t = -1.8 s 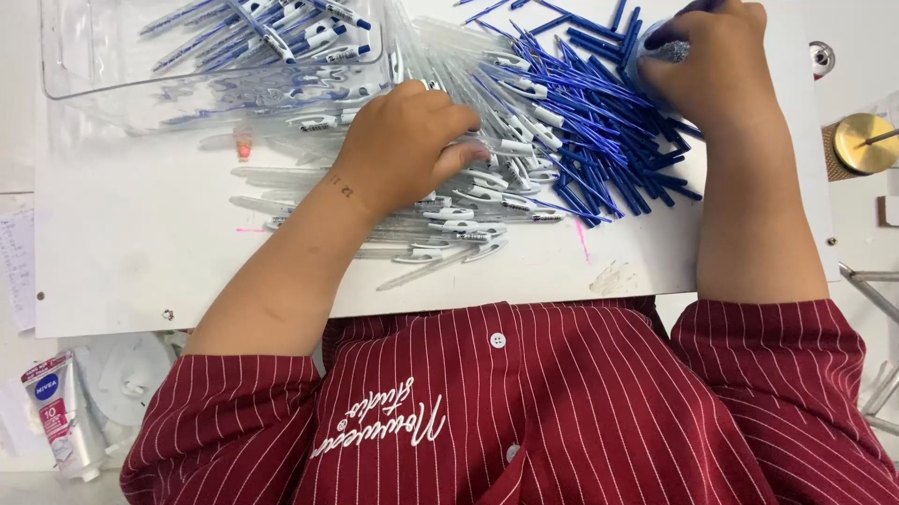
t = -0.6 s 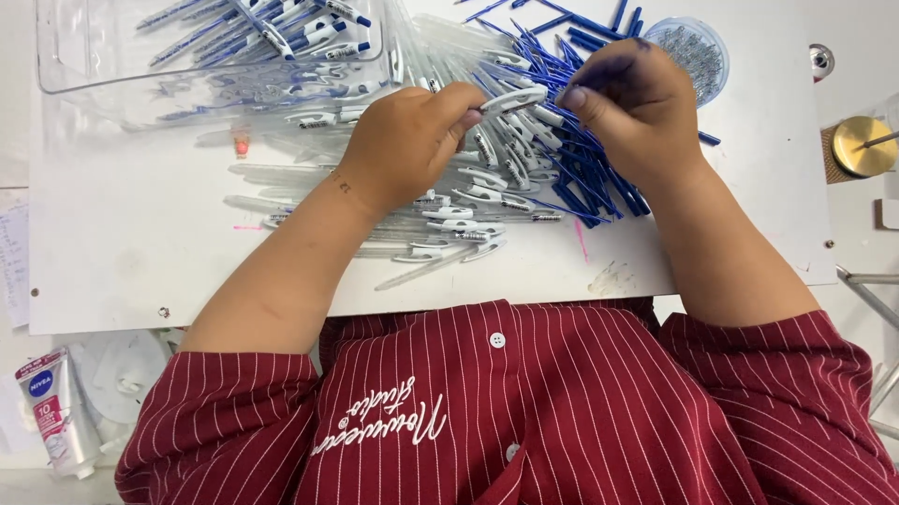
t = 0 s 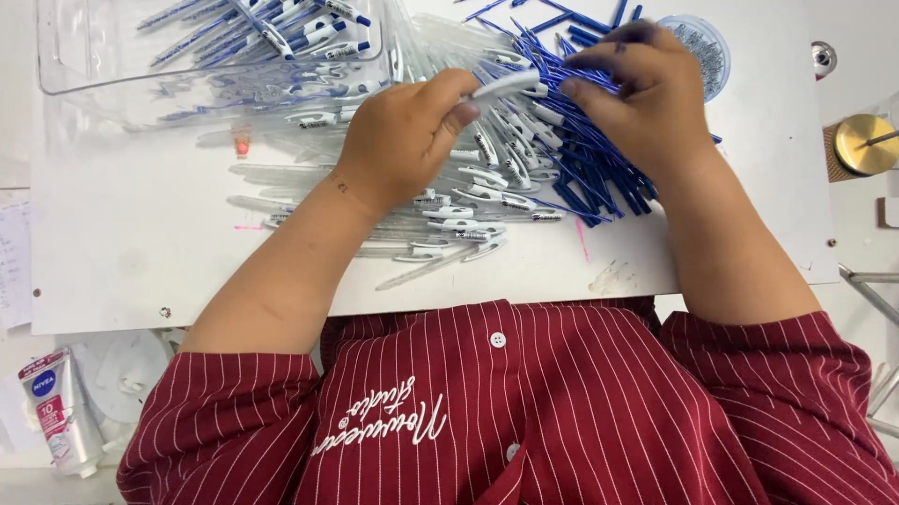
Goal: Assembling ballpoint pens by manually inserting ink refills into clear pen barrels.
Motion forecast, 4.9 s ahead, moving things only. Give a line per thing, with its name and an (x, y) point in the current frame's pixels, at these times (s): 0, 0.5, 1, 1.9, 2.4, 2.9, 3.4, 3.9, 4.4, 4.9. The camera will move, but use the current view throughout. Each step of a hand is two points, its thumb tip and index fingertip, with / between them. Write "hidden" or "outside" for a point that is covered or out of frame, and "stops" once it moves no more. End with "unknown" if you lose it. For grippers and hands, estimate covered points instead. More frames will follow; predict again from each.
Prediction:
clear pen barrel with white clip: (485, 93) (477, 79) (472, 74) (482, 88) (485, 91) (484, 94) (491, 99) (491, 96) (488, 91) (495, 108)
thin blue ink refill: hidden (597, 67) (597, 35) (470, 94) (472, 97) (471, 99) (477, 106) (477, 104) (473, 99) hidden
blue plastic pen plunger: hidden hidden hidden hidden hidden (637, 41) (606, 58) (582, 66) (578, 67) (555, 100)
left hand: (473, 106)/(469, 105) (465, 103)/(458, 86) (460, 95)/(456, 84) (470, 109)/(466, 94) (470, 112)/(467, 98) (472, 114)/(469, 99) (478, 119)/(479, 99) (478, 118)/(477, 99) (476, 114)/(473, 93) (484, 129)/(486, 113)
right hand: (565, 84)/(571, 58) (586, 72)/(590, 60) outside/(683, 13) (626, 60)/(642, 12) (626, 43)/(644, 10) (637, 40)/(662, 16) (628, 47)/(645, 34) (611, 51)/(634, 43) (607, 55)/(631, 47) (557, 100)/(567, 88)

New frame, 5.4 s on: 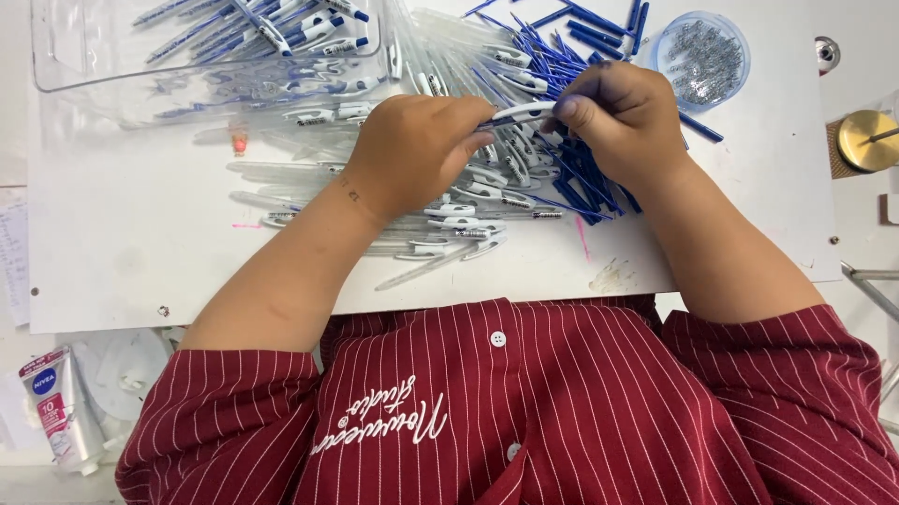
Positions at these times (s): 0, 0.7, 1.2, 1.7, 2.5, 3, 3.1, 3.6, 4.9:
clear pen barrel with white clip: (500, 118) (399, 21) (215, 21) stops
left hand: (491, 137)/(486, 125) (428, 54)/(431, 45) (399, 71)/(437, 63) (385, 105)/(423, 115) (451, 82)/(485, 86) (456, 85)/(481, 81) (453, 86)/(482, 82) (452, 93)/(484, 82) (449, 100)/(489, 88)
right hand: (556, 99)/(558, 113) (676, 18)/(631, 35) outside (688, 27)/(701, 18) (691, 27)/(702, 23) (669, 50)/(684, 30) (668, 51)/(678, 22) (666, 43)/(681, 17) (664, 34)/(672, 22)

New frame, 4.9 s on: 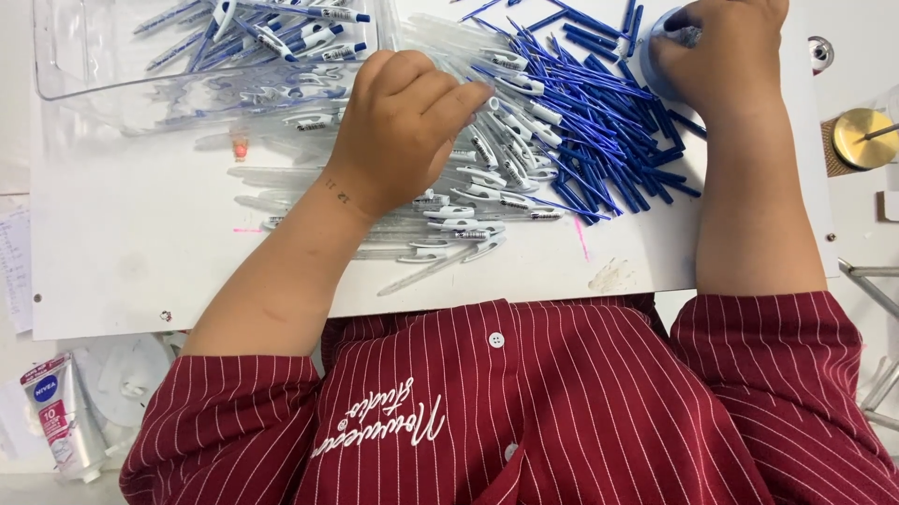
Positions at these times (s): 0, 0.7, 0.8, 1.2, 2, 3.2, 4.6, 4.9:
clear pen barrel with white clip: (486, 104) (486, 105) (486, 106) (486, 106) (488, 106) (488, 108) (490, 111) (495, 121)
left hand: (446, 105)/(486, 93) (452, 107)/(486, 95) (452, 107)/(486, 95) (442, 99)/(487, 94) (452, 106)/(488, 95) (456, 112)/(488, 99) (468, 114)/(493, 103) (484, 122)/(500, 111)
right hand: (659, 38)/(667, 25) (664, 65)/(659, 38) (664, 67)/(661, 36) (653, 79)/(644, 41) (670, 56)/(686, 17) (685, 25)/(686, 19) (560, 104)/(563, 93) (531, 126)/(532, 117)

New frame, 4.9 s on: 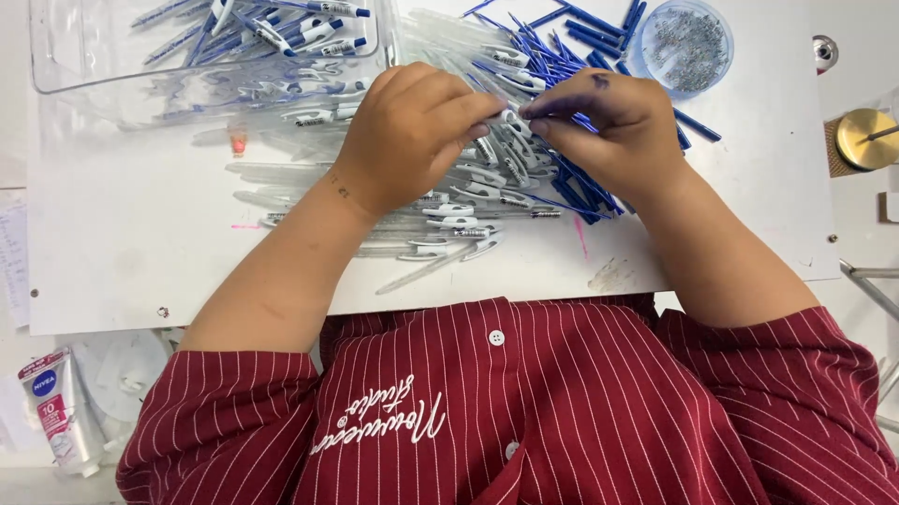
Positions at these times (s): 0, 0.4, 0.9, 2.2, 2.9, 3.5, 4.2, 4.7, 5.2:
clear pen barrel with white clip: (494, 116) (492, 123) (457, 87) (469, 86) (466, 84) (467, 98) (470, 98) (469, 98) (477, 108)
thin blue ink refill: hidden hidden hidden (583, 46) (461, 88) hidden hidden hidden hidden
blue plastic pen plunger: hidden hidden hidden hidden hidden hidden (571, 70) (566, 79) (553, 97)
left hand: (484, 118)/(500, 106) (491, 135)/(496, 112) (469, 94)/(463, 73) (464, 100)/(481, 64) (468, 101)/(473, 63) (472, 112)/(477, 82) (472, 109)/(475, 84) (471, 110)/(474, 85) (478, 120)/(480, 100)
right hand: (531, 122)/(532, 113) (516, 131)/(522, 110) (602, 57)/(605, 46) (684, 10)/(672, 6) (606, 60)/(612, 46) (581, 113)/(583, 98) (608, 75)/(612, 60) (607, 82)/(607, 69) (576, 101)/(579, 88)

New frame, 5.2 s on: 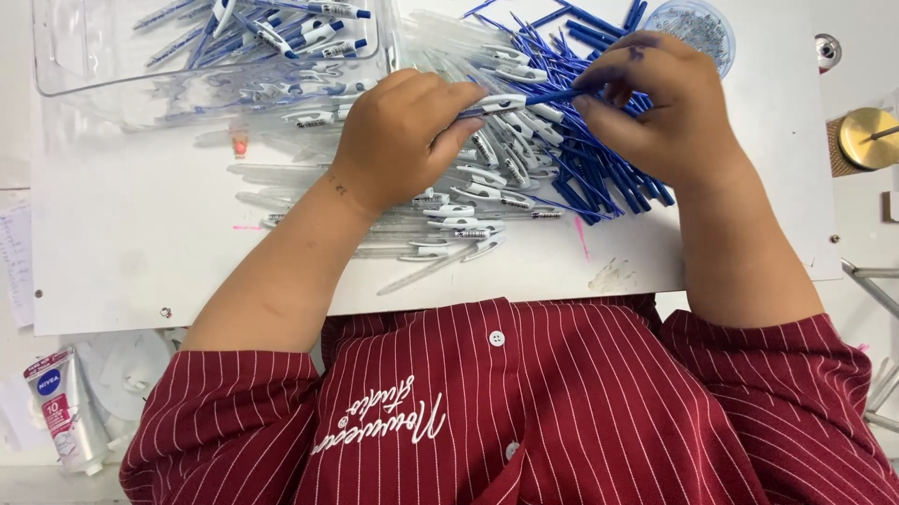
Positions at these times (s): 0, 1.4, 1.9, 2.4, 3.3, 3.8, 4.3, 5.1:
clear pen barrel with white clip: (478, 108) (501, 122) (421, 34) (291, 18) stops
clear pen barrel with white clip: hidden hidden hidden hidden (470, 136) (468, 118) (483, 105) (487, 107)
blue plastic pen plunger: (553, 97) (543, 119) (452, 71) (360, 21) stops
left hand: (478, 119)/(480, 99) (484, 123)/(495, 119) (404, 48)/(414, 28) (431, 118)/(477, 106) (453, 131)/(464, 128) (459, 118)/(466, 116) (460, 110)/(475, 104) (483, 125)/(489, 96)
right hand: (577, 101)/(579, 88) (549, 93)/(558, 152) (593, 48)/(576, 84) (650, 11)/(647, 13) (632, 46)/(649, 18) (631, 44)/(646, 39) (610, 52)/(614, 48) (560, 87)/(565, 64)

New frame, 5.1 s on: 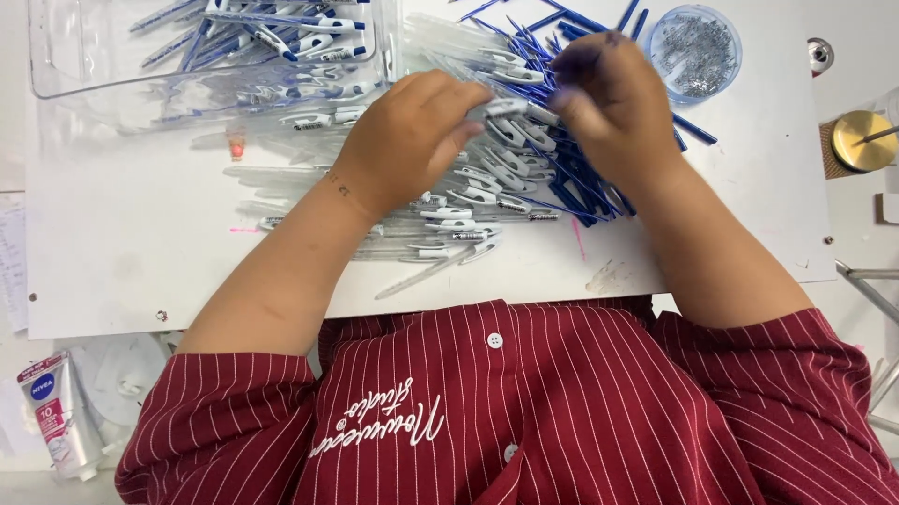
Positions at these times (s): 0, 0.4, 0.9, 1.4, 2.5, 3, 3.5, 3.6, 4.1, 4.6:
clear pen barrel with white clip: (485, 109) (470, 80) (473, 82) (471, 86) (472, 85) (470, 81) (471, 86) (470, 83) (472, 83) (471, 92)
blue plastic pen plunger: hidden hidden hidden hidden hidden (624, 24) (631, 7) (633, 3) (559, 63) (543, 75)
left hand: (480, 128)/(487, 98) (449, 92)/(466, 75) (451, 94)/(466, 80) (458, 99)/(467, 76) (461, 97)/(470, 71) (459, 94)/(470, 67) (461, 97)/(472, 75) (462, 96)/(472, 72) (462, 97)/(470, 70) (472, 108)/(475, 76)
right hand: (557, 90)/(562, 67) (645, 16)/(651, 6) (633, 44)/(636, 35) (641, 19)/(651, 16) (604, 51)/(603, 47) (635, 29)/(623, 7) unknown

